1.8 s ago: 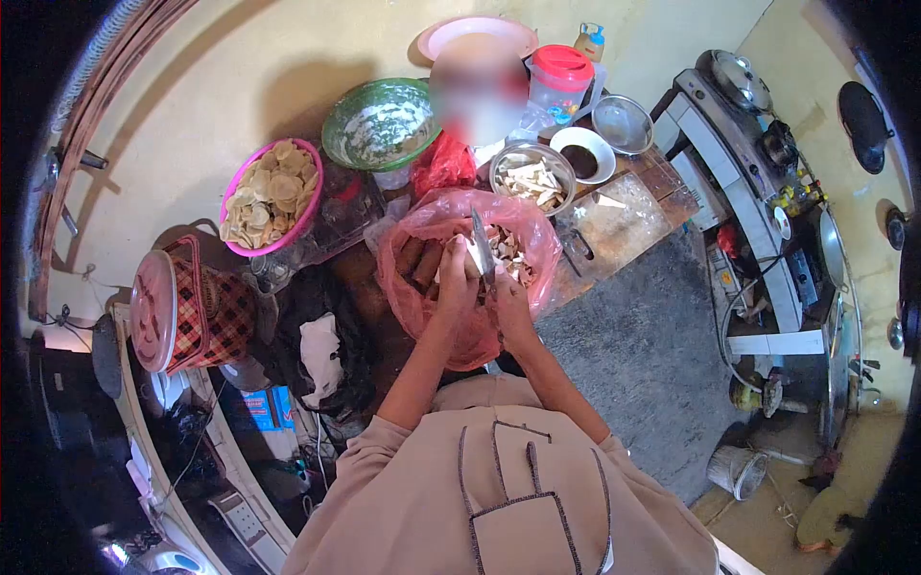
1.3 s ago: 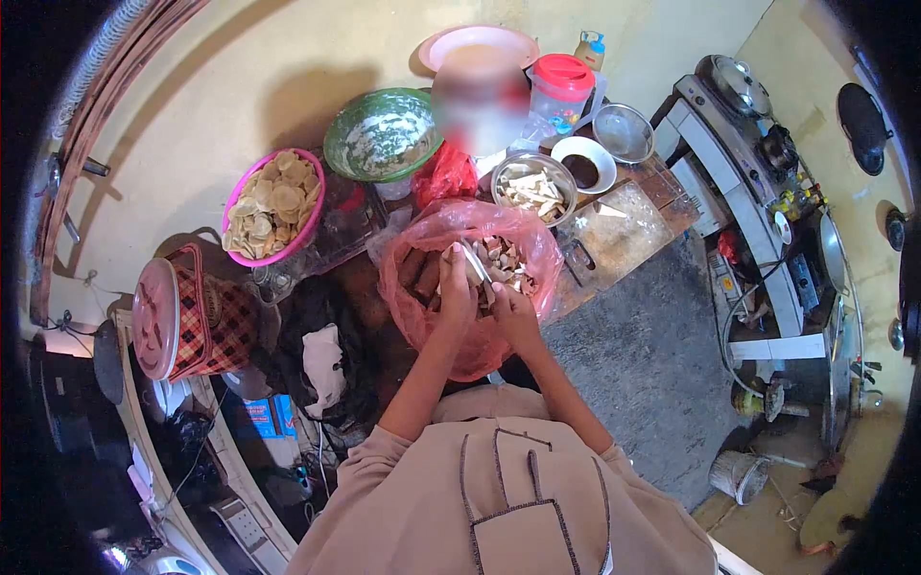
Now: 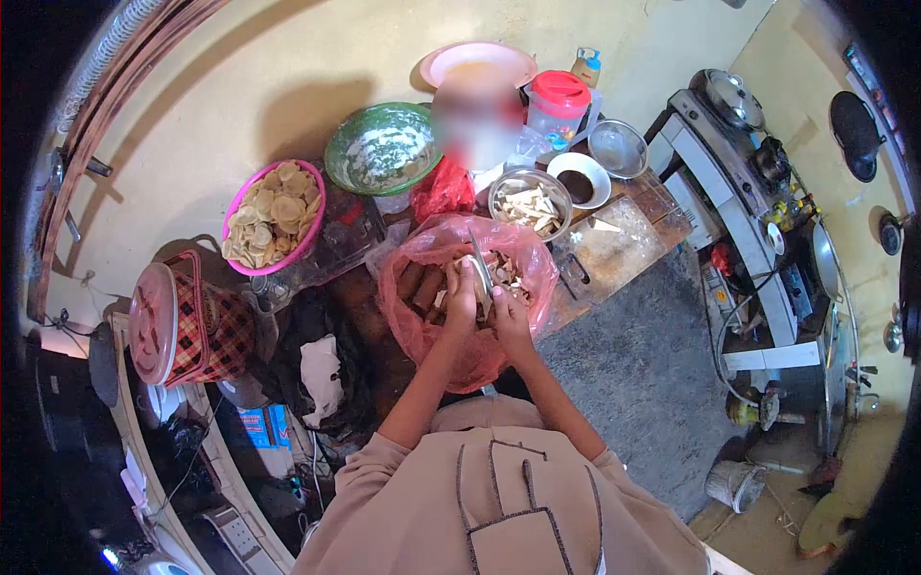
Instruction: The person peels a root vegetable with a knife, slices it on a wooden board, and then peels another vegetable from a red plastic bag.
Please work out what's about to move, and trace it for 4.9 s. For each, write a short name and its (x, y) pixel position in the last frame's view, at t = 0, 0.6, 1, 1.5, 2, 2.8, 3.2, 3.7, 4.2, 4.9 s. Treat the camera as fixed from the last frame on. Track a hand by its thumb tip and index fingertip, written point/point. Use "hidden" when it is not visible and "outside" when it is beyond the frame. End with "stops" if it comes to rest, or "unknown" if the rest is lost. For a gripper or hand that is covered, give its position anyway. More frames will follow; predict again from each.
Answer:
kitchen knife: (485, 280) (486, 287) (486, 281) (489, 278) (500, 274) (504, 277) (488, 291) (475, 278) (478, 276) (500, 271)
cassava root chunk: (472, 280) (470, 283) (474, 283) (473, 285) (477, 286) (464, 289) (473, 282) (473, 275) (469, 276) (453, 279)
left hand: (462, 259)/(470, 260) (455, 265)/(470, 263) (464, 268)/(475, 261) (463, 271)/(473, 267) (456, 267)/(478, 262) (444, 270)/(462, 265) (455, 262)/(469, 254) (451, 264)/(464, 254) (451, 263)/(469, 254) (437, 261)/(454, 255)
right hand: (496, 291)/(484, 285) (498, 295)/(481, 302) (498, 293)/(487, 285) (502, 291)/(484, 304) (513, 284)/(498, 303) (508, 286)/(506, 273) (498, 303)/(495, 279) (496, 297)/(493, 271) (496, 290)/(496, 269) (510, 284)/(501, 297)

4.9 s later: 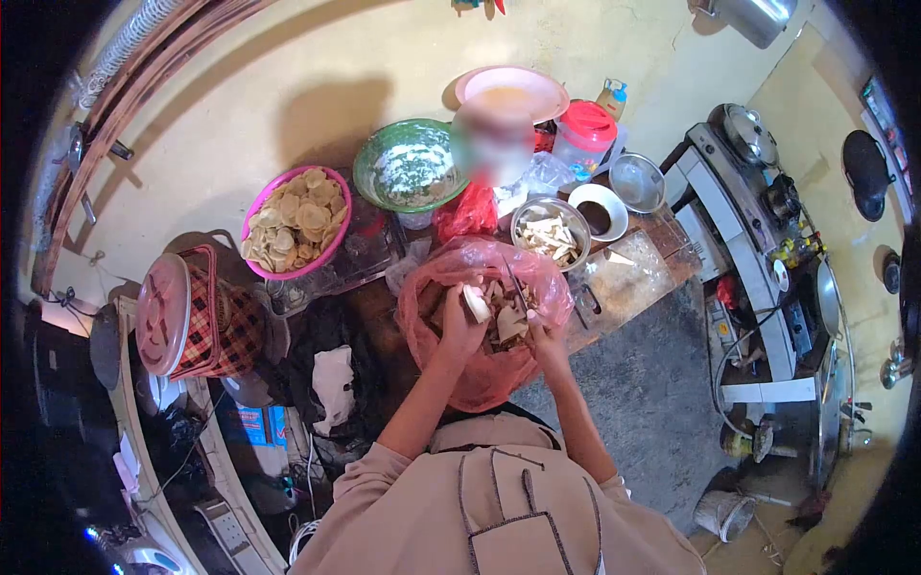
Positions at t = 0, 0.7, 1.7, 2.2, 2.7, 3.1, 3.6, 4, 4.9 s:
kitchen knife: (521, 299) (526, 300) (496, 300) (498, 294) (512, 295) (510, 297) (516, 299) (516, 307) (503, 295)
cassava root chunk: (475, 303) (487, 309) (492, 301) (494, 296) (500, 303) (502, 303) (505, 303) (493, 307) (488, 298)
left hand: (461, 284)/(477, 280) (482, 285)/(496, 288) (476, 291)/(485, 280) (484, 289)/(491, 281) (483, 284)/(496, 283) (483, 280)/(496, 280) (486, 282)/(501, 281) (474, 284)/(497, 278) (470, 275)/(498, 271)
right hand: (530, 312)/(520, 324) (538, 295)/(518, 322) (512, 317)/(510, 294) (516, 315)/(513, 292) (524, 303)/(518, 324) (523, 310)/(517, 327) (525, 311)/(512, 313) (529, 306)/(520, 324) (515, 311)/(509, 328)

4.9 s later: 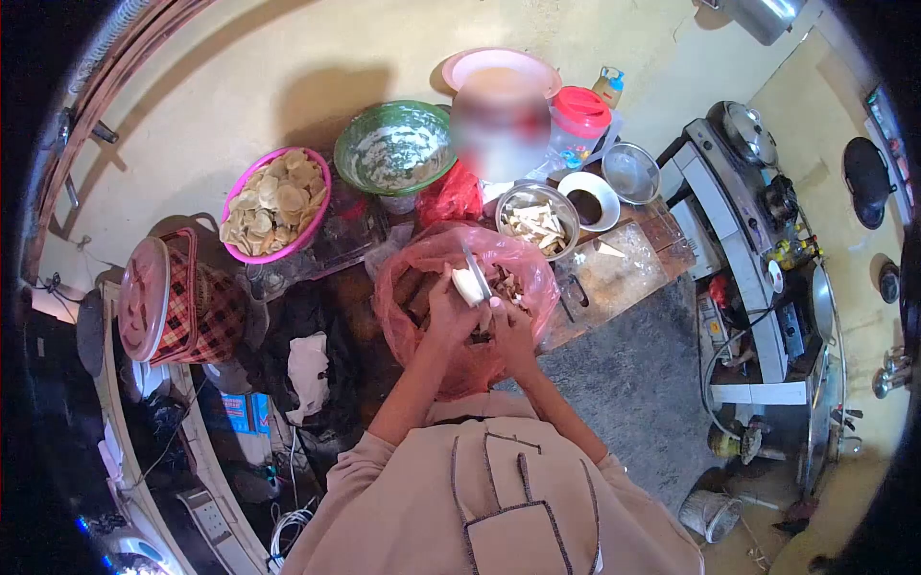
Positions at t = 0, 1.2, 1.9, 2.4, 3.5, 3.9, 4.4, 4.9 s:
left hand: (447, 261)/(477, 257) (468, 282)/(465, 267) (463, 282)/(457, 263) (474, 297)/(460, 269) (473, 295)/(465, 270) (477, 293)/(469, 270) (480, 297)/(470, 271) (472, 294)/(468, 271)
right hand: (495, 301)/(488, 319) (510, 295)/(499, 309) (513, 297)/(504, 277) (489, 305)/(487, 279) (494, 300)/(490, 286) (504, 297)/(489, 309) (510, 294)/(499, 319) (508, 294)/(487, 305)

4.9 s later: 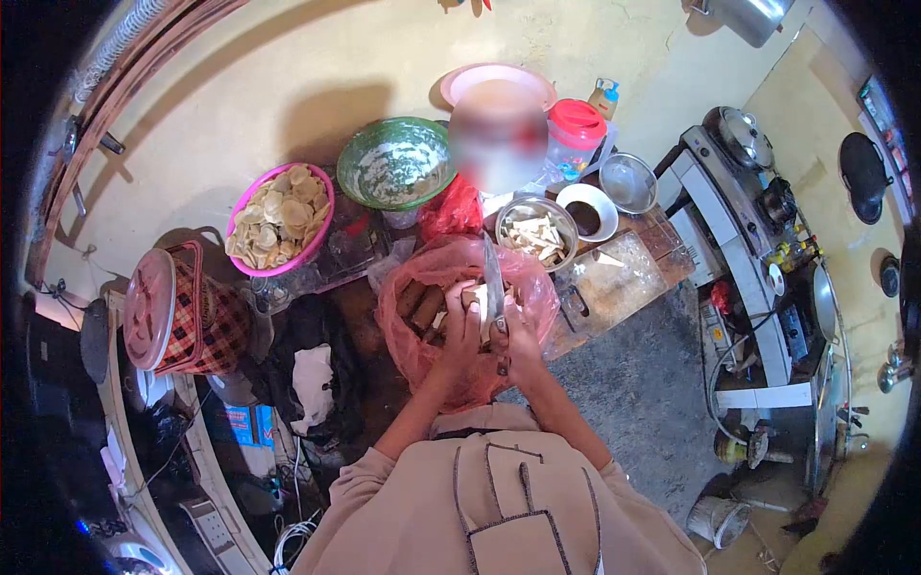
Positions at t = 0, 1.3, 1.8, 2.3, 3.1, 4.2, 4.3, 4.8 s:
kitchen knife: (495, 292) (491, 290) (504, 292) (498, 294) (476, 293) stops
cassava root chunk: (478, 303) (471, 301) (451, 300) (464, 304) (475, 296) stops
left hand: (472, 305)/(468, 283) (471, 294)/(477, 288) (435, 289)/(455, 283) (448, 293)/(462, 285) (457, 288)/(474, 279) (446, 287)/(470, 282) (441, 287)/(465, 280) (463, 287)/(464, 278)
right hand: (508, 304)/(487, 315) (504, 298)/(489, 316) (517, 297)/(508, 318) (508, 303)/(499, 293) (494, 309)/(493, 286) (499, 300)/(494, 330) (494, 305)/(488, 330) (493, 310)/(491, 303)

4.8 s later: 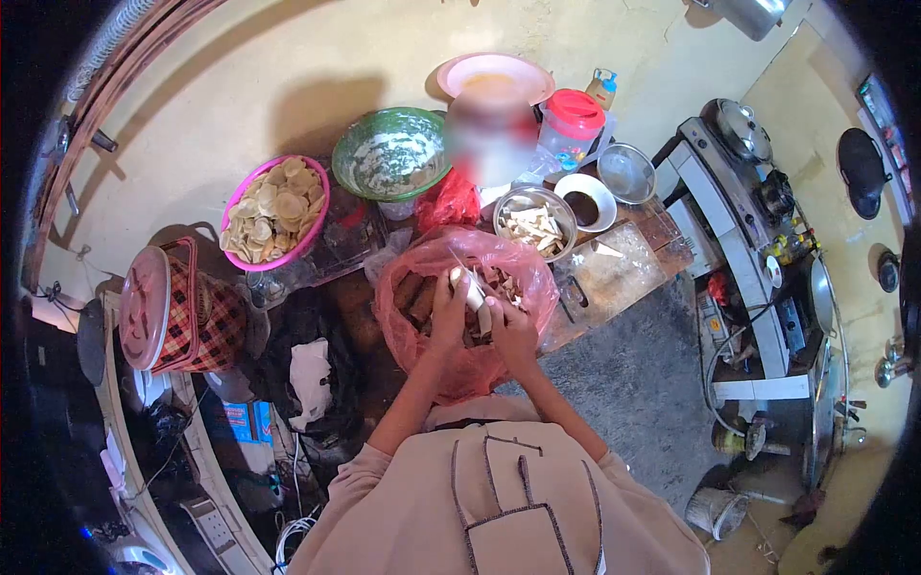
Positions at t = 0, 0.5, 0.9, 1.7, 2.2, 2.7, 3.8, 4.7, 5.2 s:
kitchen knife: (479, 286) (492, 282) (511, 275) (514, 284) (529, 270) (583, 266) (471, 292) (471, 285) (487, 279)
cassava root chunk: (466, 289) (468, 286) (472, 287) (482, 296) (480, 299) (462, 308) (468, 299) (465, 292) (467, 290)
small white cassava piece: hidden hidden hidden (497, 291) (505, 286) (559, 268) hidden hidden hidden
left hand: (462, 278)/(462, 269) (463, 278)/(462, 265) (473, 282)/(472, 273) (497, 302)/(488, 283) (491, 300)/(486, 285) (466, 299)/(462, 279) (473, 300)/(457, 269) (478, 296)/(451, 267) (477, 293)/(452, 259)
right hand: (493, 301)/(490, 294) (497, 293)/(488, 300) (487, 296)/(491, 292) (500, 301)/(506, 295) (504, 296)/(505, 287) (556, 274)/(558, 270) (487, 311)/(487, 285) (492, 301)/(488, 285) (498, 295)/(478, 304)

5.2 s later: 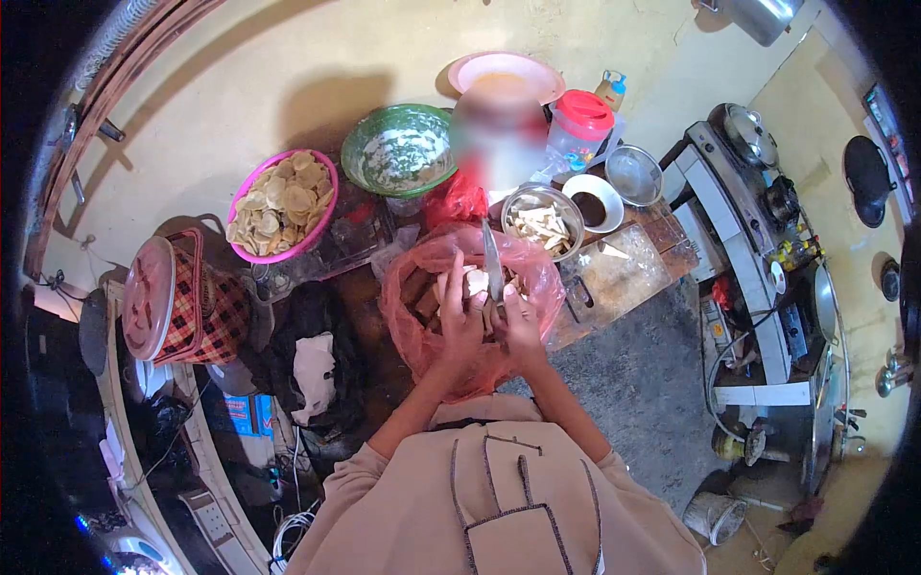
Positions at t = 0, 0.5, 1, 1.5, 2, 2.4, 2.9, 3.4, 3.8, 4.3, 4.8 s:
left hand: (485, 290)/(460, 255) (479, 287)/(455, 255) (483, 288)/(463, 256) (483, 290)/(464, 255) (484, 288)/(476, 271) (470, 285)/(479, 270) (472, 287)/(468, 264) (476, 286)/(473, 265) (475, 287)/(468, 258) (477, 283)/(478, 273) (441, 278)/(463, 273)
right hand: (506, 293)/(485, 301) (501, 296)/(492, 306) (505, 300)/(495, 287) (515, 290)/(498, 307) (517, 287)/(495, 303) (523, 285)/(494, 302) (503, 299)/(484, 310) (501, 295)/(486, 298) (513, 289)/(496, 307) (518, 286)/(496, 302) (518, 285)/(515, 291)

